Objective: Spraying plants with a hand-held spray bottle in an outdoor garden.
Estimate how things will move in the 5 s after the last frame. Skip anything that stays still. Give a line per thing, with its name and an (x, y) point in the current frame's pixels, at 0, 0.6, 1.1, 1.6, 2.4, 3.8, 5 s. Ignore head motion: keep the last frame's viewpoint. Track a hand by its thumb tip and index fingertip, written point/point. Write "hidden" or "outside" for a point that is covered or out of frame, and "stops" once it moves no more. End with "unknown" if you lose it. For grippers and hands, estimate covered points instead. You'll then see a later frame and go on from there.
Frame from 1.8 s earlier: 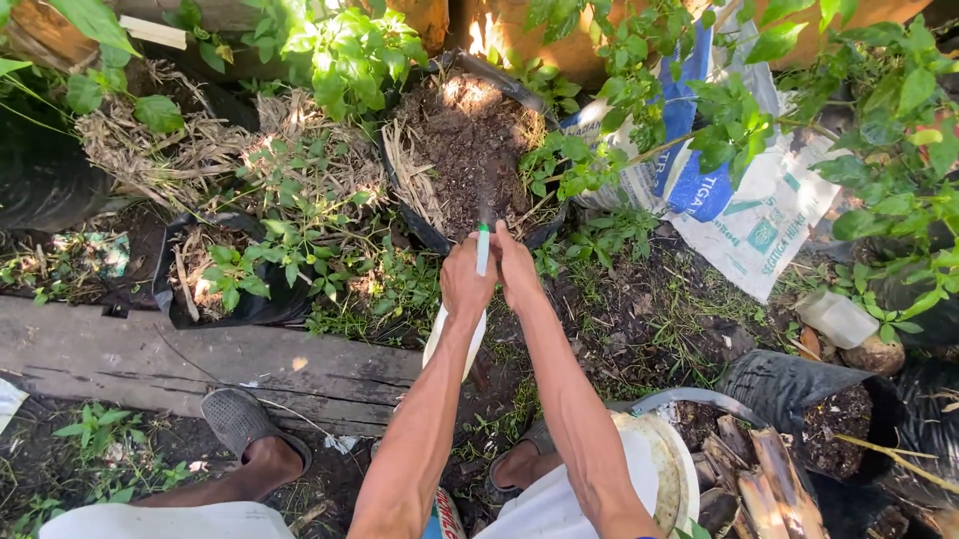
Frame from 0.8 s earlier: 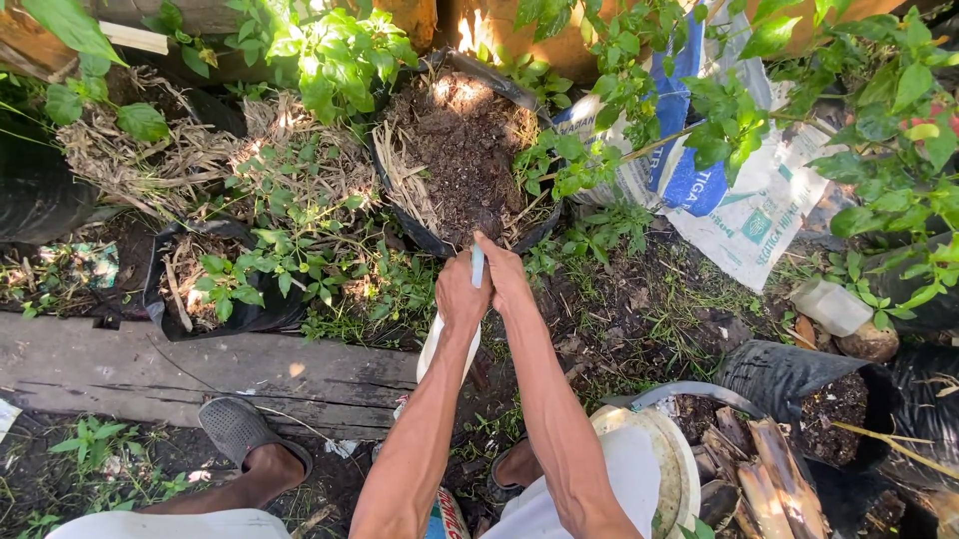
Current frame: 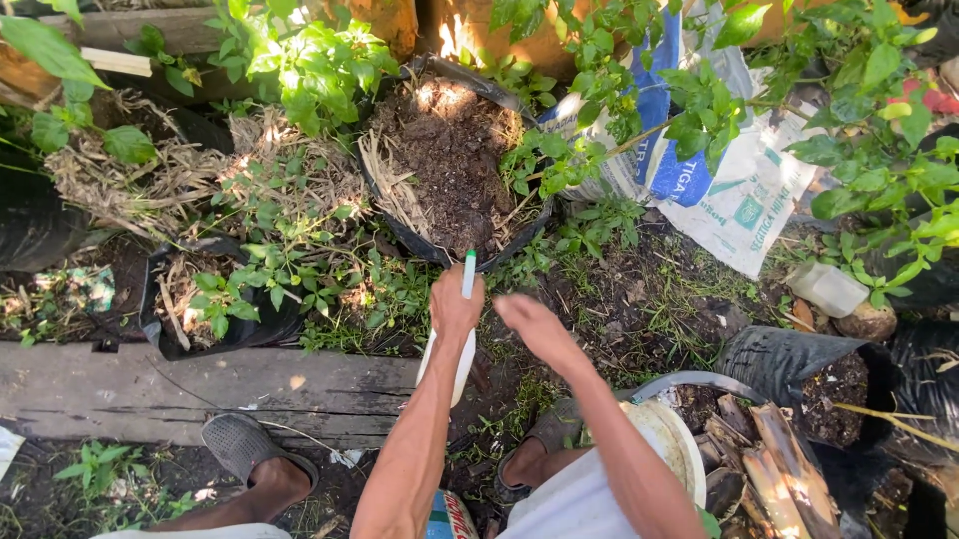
white spray bottle with green nozzle: (456, 331) (456, 326) (462, 325) (465, 320) (467, 302) (473, 292) (444, 311)
left hand: (473, 277)/(468, 283) (488, 275)/(480, 279) (495, 272)/(486, 276) (495, 275)/(484, 274) (511, 260)/(497, 263) (525, 255)/(518, 247) (491, 262)/(477, 262)
right hand: (499, 305)/(496, 301) (638, 443)/(640, 445) (508, 385)/(521, 342) (515, 286)/(515, 275) (524, 260)/(494, 268) (493, 285)/(476, 286) (466, 298)/(451, 306)

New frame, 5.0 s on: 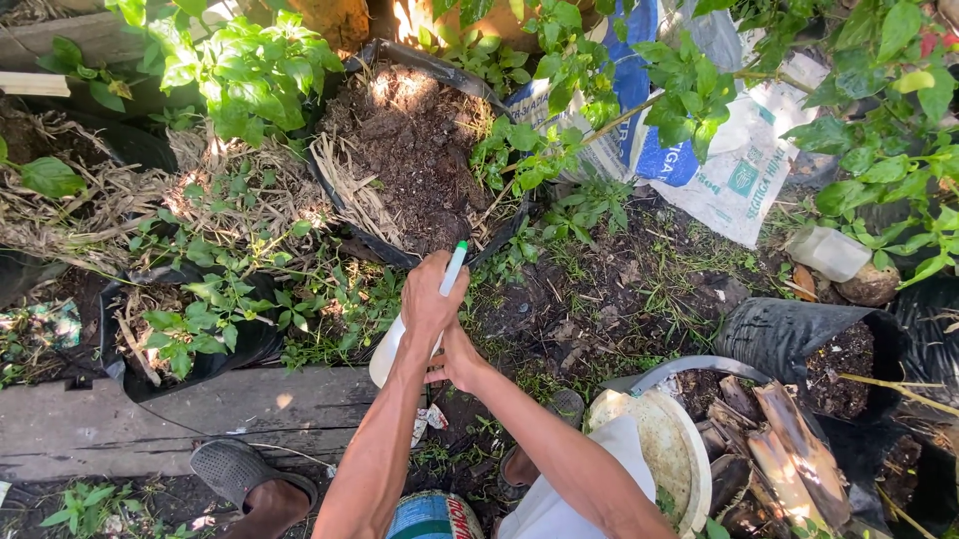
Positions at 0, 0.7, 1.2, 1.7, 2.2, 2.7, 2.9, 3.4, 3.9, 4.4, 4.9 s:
white spray bottle with green nozzle: (421, 323) (418, 323) (417, 324) (413, 328) (410, 332) (423, 334) (418, 338) (419, 342) (414, 340) stops
left hand: (464, 270)/(450, 271) (462, 267)/(448, 268) (461, 271)/(446, 273) (461, 278)/(445, 277) (456, 280)/(442, 283) (452, 280)/(443, 279) (460, 290)/(445, 284) (453, 302)/(442, 282) (461, 298)/(447, 287) (442, 290)/(442, 267) (452, 278)/(438, 282)
right hand: (444, 307)/(432, 313) (446, 305)/(431, 315) (443, 309)/(430, 317) (434, 314)/(428, 320) (433, 317)/(419, 326) (441, 321)/(421, 339) (426, 338)/(389, 359) (420, 338)/(383, 363) (423, 340)/(388, 360) (430, 337)/(394, 358) (425, 337)/(388, 366)

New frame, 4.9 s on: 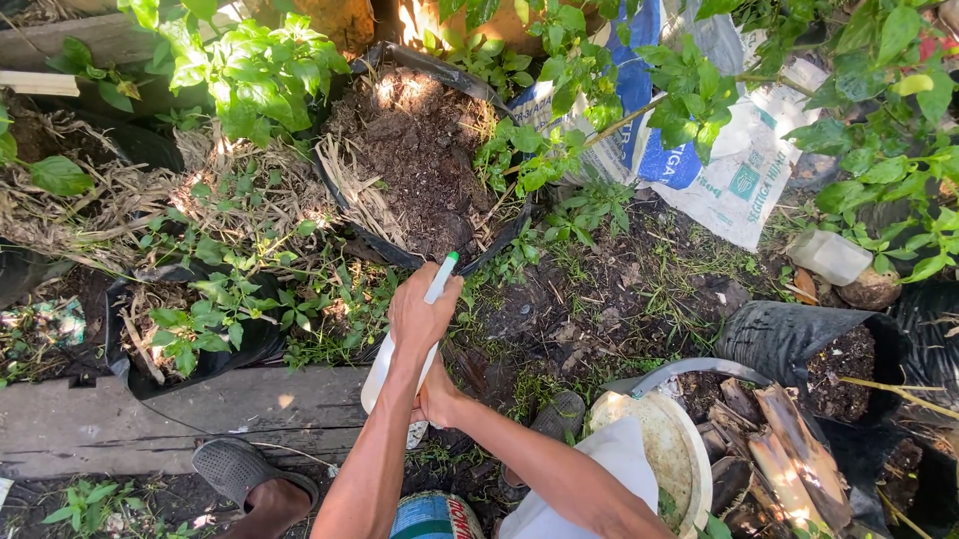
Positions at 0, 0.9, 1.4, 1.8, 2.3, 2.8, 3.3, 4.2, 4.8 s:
white spray bottle with green nozzle: (412, 341) (419, 342) (419, 341) (423, 339) (422, 340) (426, 336) (430, 332) (441, 322) (442, 321)
left hand: (457, 281)/(443, 284) (460, 293)/(444, 272) (454, 303)/(450, 281) (450, 294)/(447, 283) (447, 298)/(445, 286) (454, 298)/(454, 269) (461, 293)/(460, 268) (474, 286)/(477, 254) (474, 284)/(469, 269)
right hand: (429, 339)/(391, 368) (426, 339)/(386, 372) (431, 336)/(390, 368) (428, 336)/(390, 367) (429, 337)/(395, 369) (439, 327)/(397, 360) (442, 325)/(402, 355) (453, 312)/(412, 334) (453, 311)/(413, 335)

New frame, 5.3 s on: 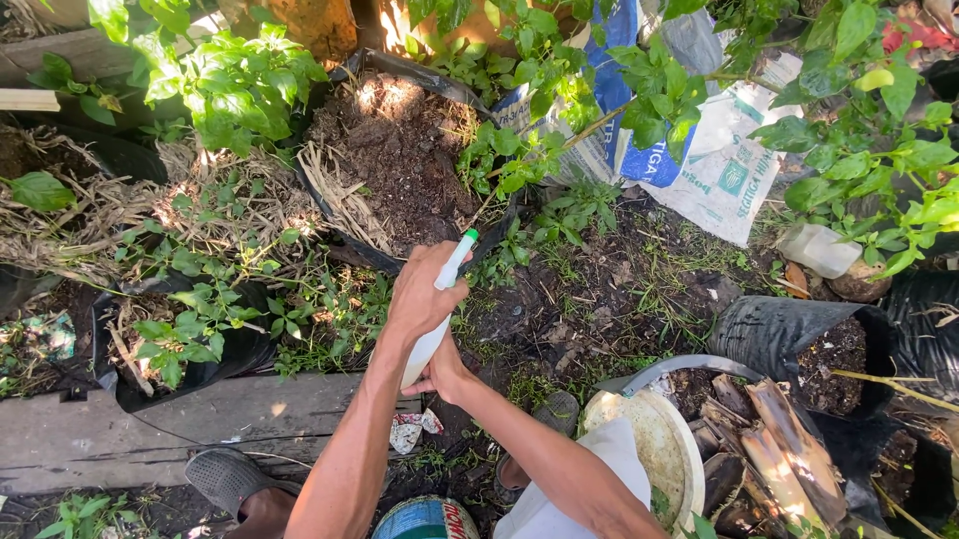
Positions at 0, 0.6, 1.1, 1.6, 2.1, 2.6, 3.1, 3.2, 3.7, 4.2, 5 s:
white spray bottle with green nozzle: (432, 322) (432, 320) (442, 306) (445, 301) (446, 300) (445, 298) (439, 306) (437, 307) (434, 316) (441, 312) (490, 279)
left hand: (459, 286)/(464, 256) (463, 286)/(468, 256) (473, 273)/(474, 247) (479, 267)/(476, 247) (480, 268)/(481, 236) (481, 266)/(482, 234) (475, 270)/(472, 256) (472, 273)/(473, 252) (469, 280)/(467, 265) (477, 282)/(484, 252) (548, 264)/(556, 226)
right hand: (442, 311)/(403, 334) (443, 312)/(404, 333) (454, 299)/(416, 317) (456, 294)/(420, 312) (460, 294)/(427, 307) (465, 289)/(427, 306) (458, 303)/(422, 316) (456, 303)/(418, 320) (449, 311)/(409, 331) (455, 306)/(420, 320) (486, 286)/(472, 277)

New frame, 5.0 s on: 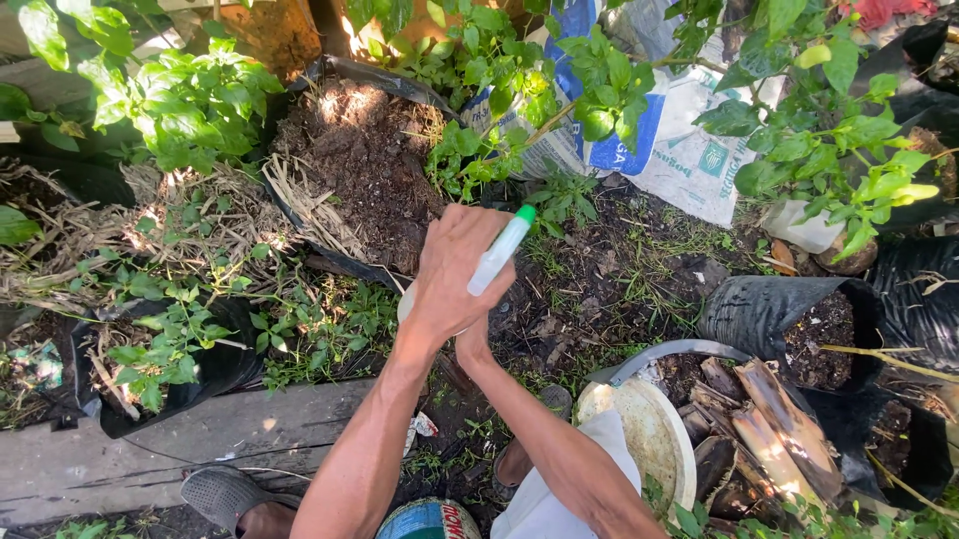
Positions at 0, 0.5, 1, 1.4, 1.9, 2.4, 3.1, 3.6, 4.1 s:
white spray bottle with green nozzle: (462, 280) (478, 284) (506, 285) (520, 285) (517, 280) (495, 287) (477, 296) (462, 300) (457, 305)
left hand: (509, 263)/(514, 225) (548, 256)/(548, 204) (584, 257)/(578, 212) (601, 249)/(596, 206) (605, 247)/(598, 195) (568, 244)/(560, 204) (540, 253)/(529, 218) (511, 252)/(496, 232) (502, 255)/(493, 234)
right hand: (463, 286)/(451, 278) (475, 284)/(461, 275) (522, 307)/(506, 297) (539, 315)/(523, 305) (544, 329)/(528, 319) (536, 337)/(521, 328) (467, 315)/(455, 306) (473, 307)/(446, 320) (469, 307)/(439, 326)

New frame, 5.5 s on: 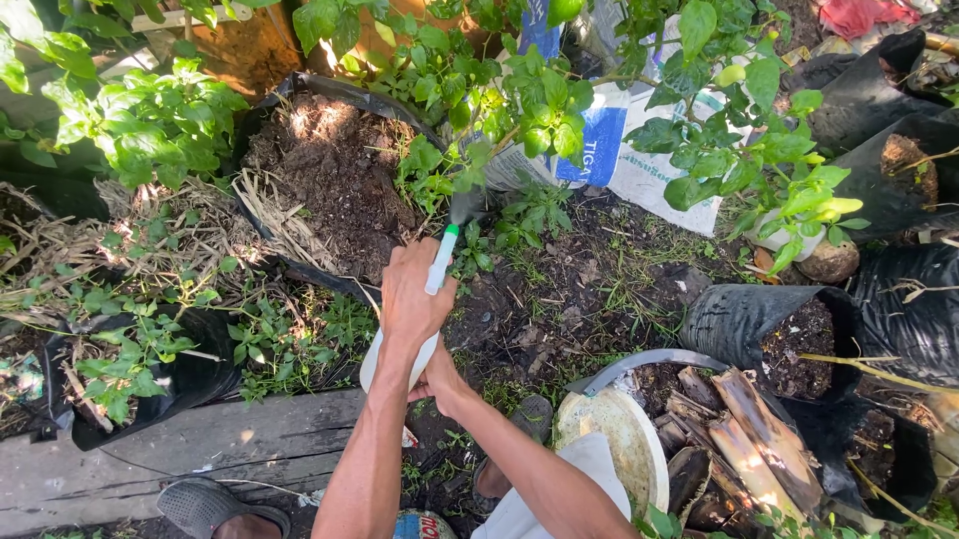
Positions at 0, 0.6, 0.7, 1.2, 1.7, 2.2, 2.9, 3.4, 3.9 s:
white spray bottle with green nozzle: (411, 326) (405, 331) (405, 331) (399, 336) (396, 343) (393, 362) (375, 368) (330, 369) (325, 368)
left hand: (445, 278)/(441, 258) (440, 285)/(440, 258) (441, 285)/(439, 265) (427, 293)/(427, 268) (413, 294)/(406, 275) (399, 308)/(392, 301) (365, 314)/(353, 307) (327, 318)/(305, 295) (317, 310)/(306, 300)
right hand: (423, 332)/(406, 345) (425, 333)/(395, 354) (423, 335)/(398, 354) (418, 337)/(392, 362) (417, 343)/(393, 367) (406, 360)/(386, 389) (393, 359)/(380, 394) (360, 360)/(351, 392) (359, 363)/(346, 388)

